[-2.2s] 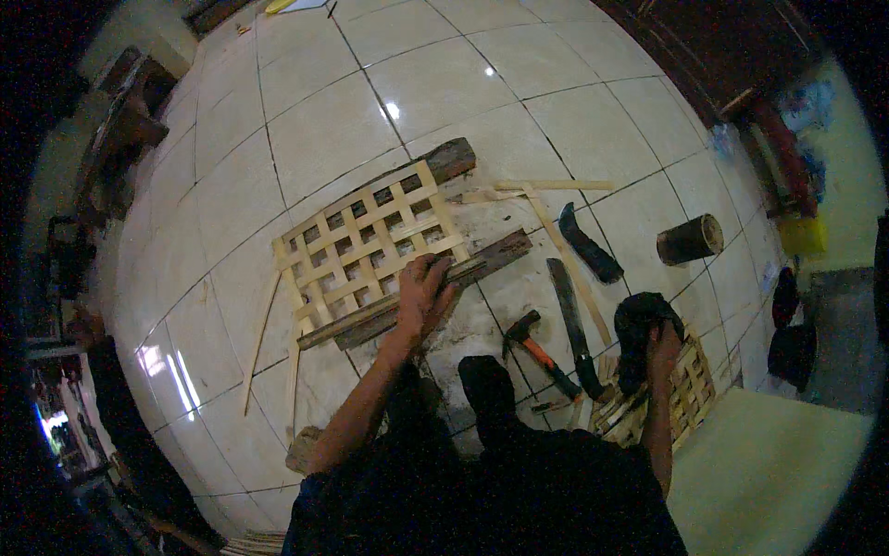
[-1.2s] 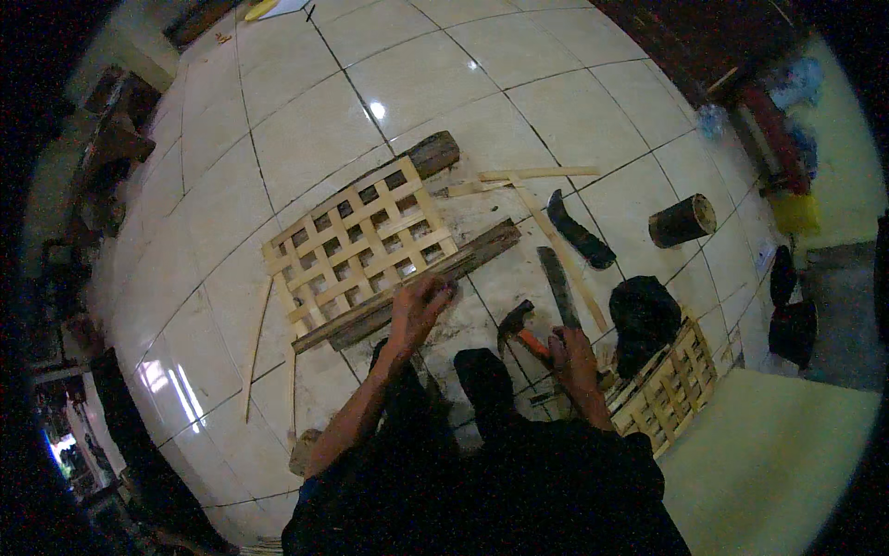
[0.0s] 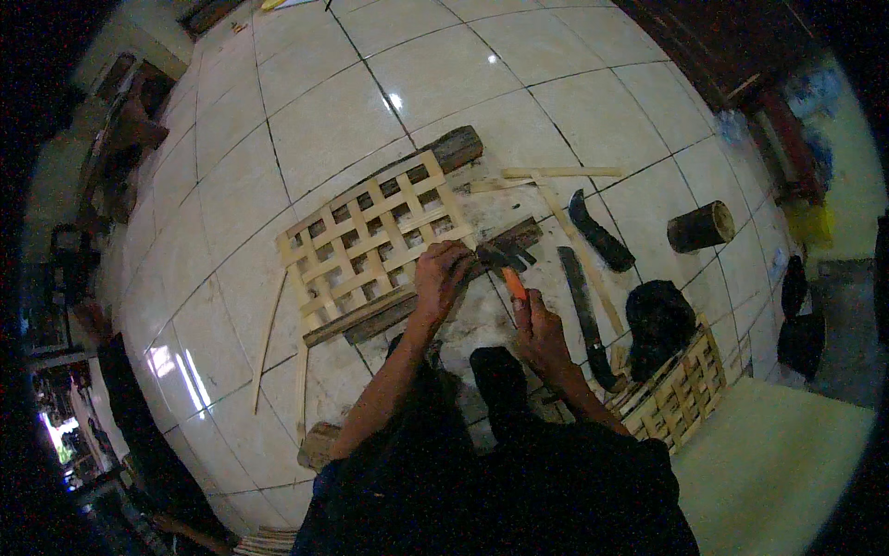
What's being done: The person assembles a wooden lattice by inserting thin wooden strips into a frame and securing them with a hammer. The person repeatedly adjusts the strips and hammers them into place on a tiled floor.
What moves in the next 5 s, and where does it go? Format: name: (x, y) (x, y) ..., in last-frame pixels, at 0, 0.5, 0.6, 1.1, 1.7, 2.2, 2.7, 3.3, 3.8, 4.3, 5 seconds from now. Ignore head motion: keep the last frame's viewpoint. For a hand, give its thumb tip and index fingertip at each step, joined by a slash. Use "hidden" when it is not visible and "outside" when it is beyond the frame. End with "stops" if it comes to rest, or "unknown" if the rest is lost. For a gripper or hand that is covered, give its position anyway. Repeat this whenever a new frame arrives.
claw hammer with orange and black handle: (515, 285) (503, 281) (506, 277) (512, 274) (511, 269) (503, 276) (502, 279) (524, 303) (546, 339) stops
long machete with black handle: (585, 316) (585, 316) (585, 316) (585, 316) (585, 316) (585, 316) (585, 316) (585, 316) (587, 316) (545, 318) (530, 322)
right hand: (520, 301)/(521, 298) (508, 296)/(514, 291) (510, 294)/(518, 290) (514, 291)/(522, 286) (513, 281)/(522, 276) (507, 292)/(515, 288) (507, 294)/(514, 287) (521, 316)/(526, 306) (591, 356)/(606, 342) (557, 383)/(574, 363) (543, 378)/(557, 352)

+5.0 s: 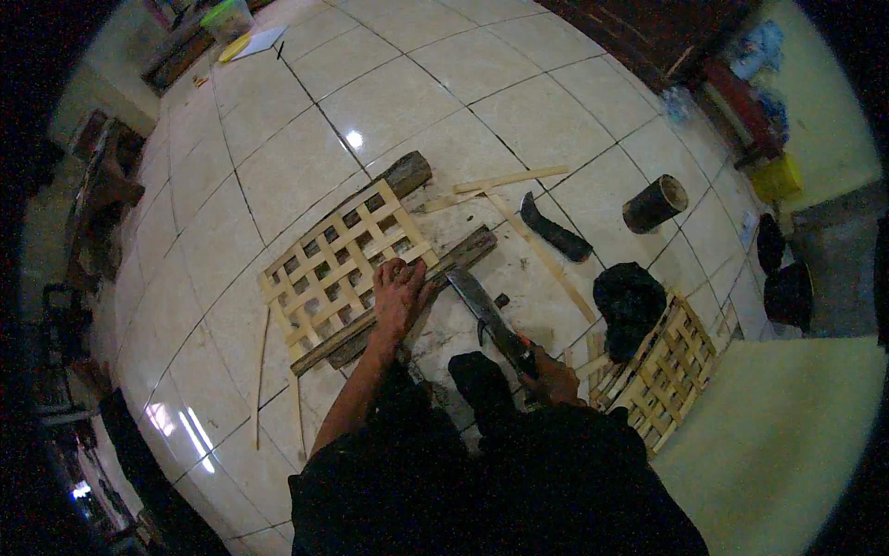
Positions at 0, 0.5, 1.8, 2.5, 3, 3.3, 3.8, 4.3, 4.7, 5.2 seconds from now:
woven bamboo lattice panel: (346, 274) (343, 277) (327, 288) (344, 281) (343, 286) (345, 290) (343, 287) (347, 289) stops
claw hammer with orange and black handle: (517, 334) (517, 334) (517, 334) (510, 333) (427, 234) (373, 208) (361, 189) (376, 186) (404, 203) (539, 325)
long machete with black handle: (493, 321) (492, 323) (527, 316) stops
left hand: (425, 287)/(419, 264) (425, 290)/(417, 264) (323, 183)/(309, 157) (353, 211)/(331, 183) (352, 210)/(339, 199) (354, 212)/(342, 200) (353, 215)/(342, 202) (353, 219)/(340, 205) (342, 213)/(314, 200) (256, 303)/(271, 311)
right hand: (522, 376)/(532, 350) (519, 376)/(526, 347) (540, 377)/(550, 353) (548, 372)/(559, 359) (470, 268)/(477, 253) (413, 227)/(423, 224) (397, 209)/(411, 210) (415, 210)/(422, 209) (455, 221)/(467, 223) (560, 321)/(568, 319)

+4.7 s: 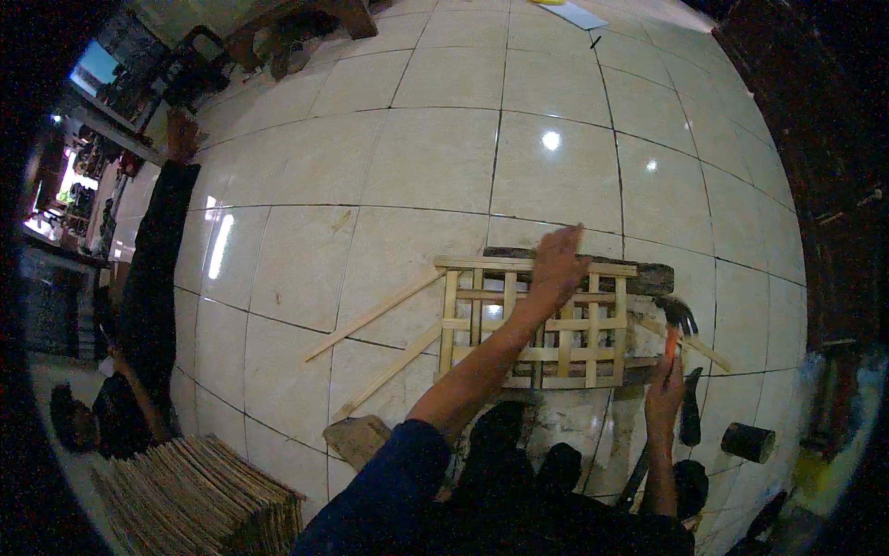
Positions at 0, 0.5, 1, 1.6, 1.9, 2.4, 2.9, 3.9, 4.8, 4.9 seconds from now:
woven bamboo lattice panel: (533, 322) (535, 322) (536, 322) (588, 314) (665, 329) (678, 316) (731, 297) (712, 381) (736, 373) (734, 372)
claw hammer with orange and black handle: (672, 341) (636, 471) (631, 464) stops
left hand: (586, 261)/(576, 226) (440, 251)/(445, 267) (442, 253)/(450, 267) (434, 232)/(453, 244) (477, 243)/(508, 237) (585, 423)/(621, 423) (603, 407)/(608, 389) (598, 413)/(613, 413) (621, 422)/(616, 433) (617, 415)/(608, 434)
right hand: (663, 360)/(661, 362) (632, 467)/(635, 468) (623, 472)/(626, 473) (627, 461)/(630, 461) (686, 430)/(675, 427) (692, 356)/(679, 332) (693, 388)/(700, 350) (663, 361)/(654, 344) (673, 365)/(663, 348) (671, 366)/(660, 350)

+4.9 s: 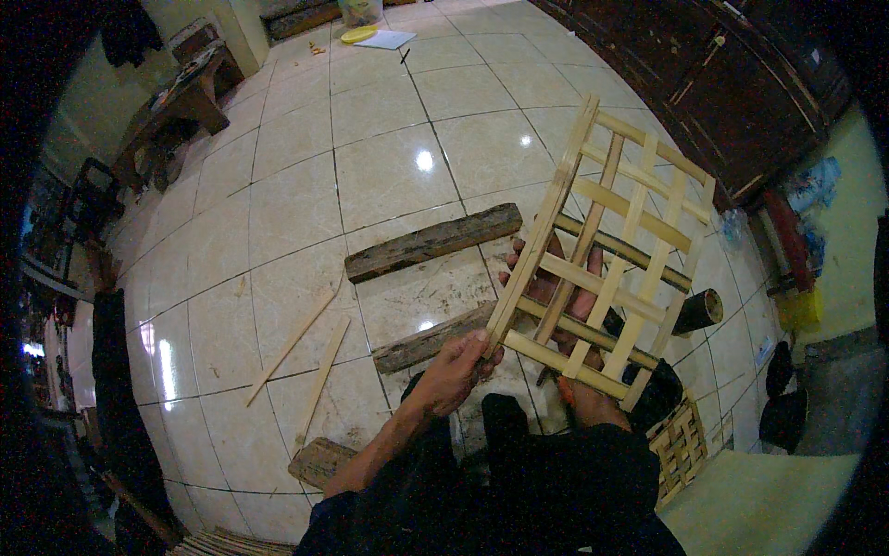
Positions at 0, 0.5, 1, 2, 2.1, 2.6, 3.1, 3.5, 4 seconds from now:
woven bamboo lattice panel: (608, 253) (611, 275) (619, 283) (524, 258) (520, 267) (522, 270) (525, 274) (514, 284) (510, 286)
left hand: (490, 334)/(498, 357) (481, 321)/(491, 346) (486, 326)/(490, 343) (431, 308)/(432, 320) (429, 308)/(431, 323) (428, 311)/(424, 319) (436, 313)/(434, 299) (430, 313)/(430, 303) (423, 304)/(429, 309)
right hand: (553, 282)/(540, 276) (554, 289)/(542, 284) (558, 305)/(543, 300) (550, 350)/(554, 339) (546, 353)/(550, 345) (544, 358)/(549, 351) (545, 369)/(555, 353) (534, 362)/(540, 356) (578, 392)/(594, 379)

